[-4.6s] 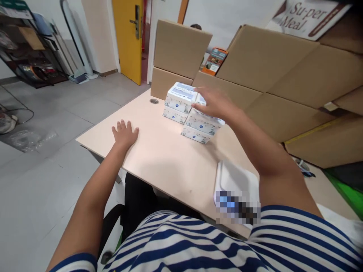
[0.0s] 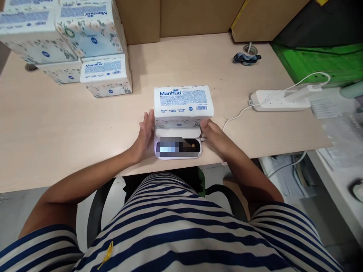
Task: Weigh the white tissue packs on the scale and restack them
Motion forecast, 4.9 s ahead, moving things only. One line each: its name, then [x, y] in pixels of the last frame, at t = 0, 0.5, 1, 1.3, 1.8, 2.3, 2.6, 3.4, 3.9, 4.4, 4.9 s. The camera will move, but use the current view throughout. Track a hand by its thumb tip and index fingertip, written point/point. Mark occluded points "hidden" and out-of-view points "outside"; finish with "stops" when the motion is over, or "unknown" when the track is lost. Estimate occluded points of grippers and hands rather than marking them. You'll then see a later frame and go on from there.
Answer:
white Manhua tissue pack: [183, 107] [180, 110] [180, 110] [180, 110] [180, 110] [180, 110] [180, 103] [199, 37] [210, 30] stops
white Manhua tissue pack: [107, 76] [107, 76] [107, 76] [105, 80] [105, 86] [105, 85] [105, 86] [107, 88] [107, 89] [98, 83] [160, 90]
right hand: [199, 120]/[185, 118] [215, 129]/[229, 96] [120, 98]/[112, 68] [117, 89]/[113, 77] [110, 99]/[118, 87] [155, 102]/[154, 82] [185, 120]/[171, 71] [193, 42]/[198, 30] [153, 62]/[152, 56] [112, 106]/[102, 75] [186, 120]/[171, 82]

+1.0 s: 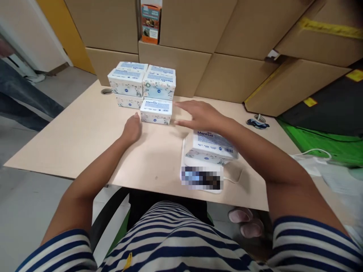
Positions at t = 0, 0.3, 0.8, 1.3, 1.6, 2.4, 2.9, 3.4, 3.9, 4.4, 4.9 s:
white Manhua tissue pack: [211, 147] [211, 147] [211, 147] [211, 147] [211, 140] [228, 100] [236, 99] stops
white Manhua tissue pack: [157, 111] [156, 109] [157, 113] [157, 113] [155, 113] [154, 114] [154, 115] [155, 111] [207, 128] [218, 144] [216, 145]
right hand: [174, 125]/[172, 106] [163, 117]/[162, 109] [158, 122]/[164, 116] [197, 134]/[194, 120] [214, 154]/[209, 117] [222, 102]/[227, 96] [194, 108]/[192, 103] [161, 127]/[158, 106] [227, 152]/[216, 125] [245, 165]/[229, 144] [256, 163]/[237, 146]

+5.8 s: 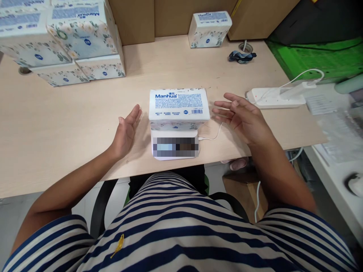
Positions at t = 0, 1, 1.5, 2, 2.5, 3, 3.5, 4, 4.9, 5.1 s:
white Manhua tissue pack: [179, 109] [171, 107] [176, 53] outside [200, 3] [207, 5] stops
white Manhua tissue pack: [84, 32] [84, 32] [84, 32] [84, 32] [84, 32] [84, 32] [84, 48] [87, 53] [172, 108] [175, 112]
left hand: [118, 115]/[142, 104] [157, 126]/[139, 81] [179, 78]/[152, 23] [159, 75]/[137, 44] [152, 77]/[140, 57] [158, 78]/[150, 63] [159, 83]/[150, 63] [145, 113]/[146, 104] [138, 118]/[145, 118] [135, 117]/[141, 121]
right hand: [228, 101]/[220, 98] [179, 125]/[186, 79] [190, 80]/[181, 35] [193, 31]/outside [209, 15]/outside [140, 28]/outside [90, 68]/[77, 39] [95, 72]/[75, 41] [175, 124]/[157, 90] [177, 129]/[161, 98]

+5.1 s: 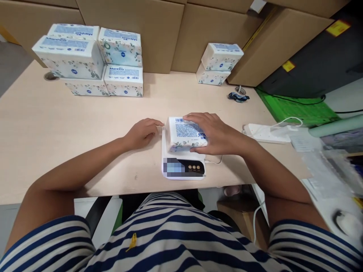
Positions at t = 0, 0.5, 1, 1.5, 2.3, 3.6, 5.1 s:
left hand: [150, 132]/[155, 137] [155, 138]/[159, 143] [161, 144]/[160, 150] [163, 143]/[163, 149] [162, 142]/[163, 146] [149, 116]/[147, 109] [149, 112]/[146, 110]
right hand: [190, 150]/[180, 121] [189, 151]/[178, 126] [190, 150]/[179, 129] [189, 152]/[181, 130] [191, 150]/[181, 127] [222, 118]/[233, 103] [212, 123]/[215, 109]

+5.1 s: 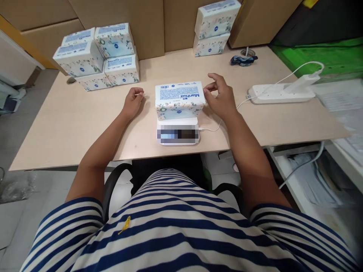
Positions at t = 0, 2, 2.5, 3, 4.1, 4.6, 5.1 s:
white Manhua tissue pack: [180, 100] [206, 68] [209, 55] [207, 51] [210, 54] stops
white Manhua tissue pack: [122, 70] [122, 70] [122, 70] [122, 70] [118, 76] [120, 67] [180, 102]
right hand: [200, 91]/[204, 77] [200, 80]/[199, 61] [194, 67]/[199, 50] [199, 66]/[198, 50] [125, 91]/[125, 77] [132, 83]/[118, 45] [185, 118]/[191, 72]

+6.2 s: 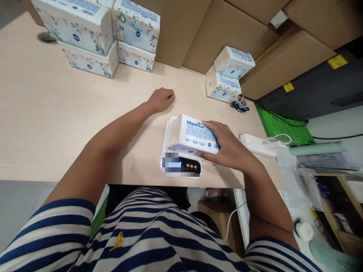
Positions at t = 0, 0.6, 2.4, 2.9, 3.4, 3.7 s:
white Manhua tissue pack: [194, 136] [204, 134] [204, 134] [204, 134] [204, 134] [197, 131]
left hand: [171, 98]/[174, 102] [175, 95]/[174, 98] [173, 94]/[175, 98] stops
right hand: [195, 154]/[197, 122] [252, 118]/[274, 104] unknown

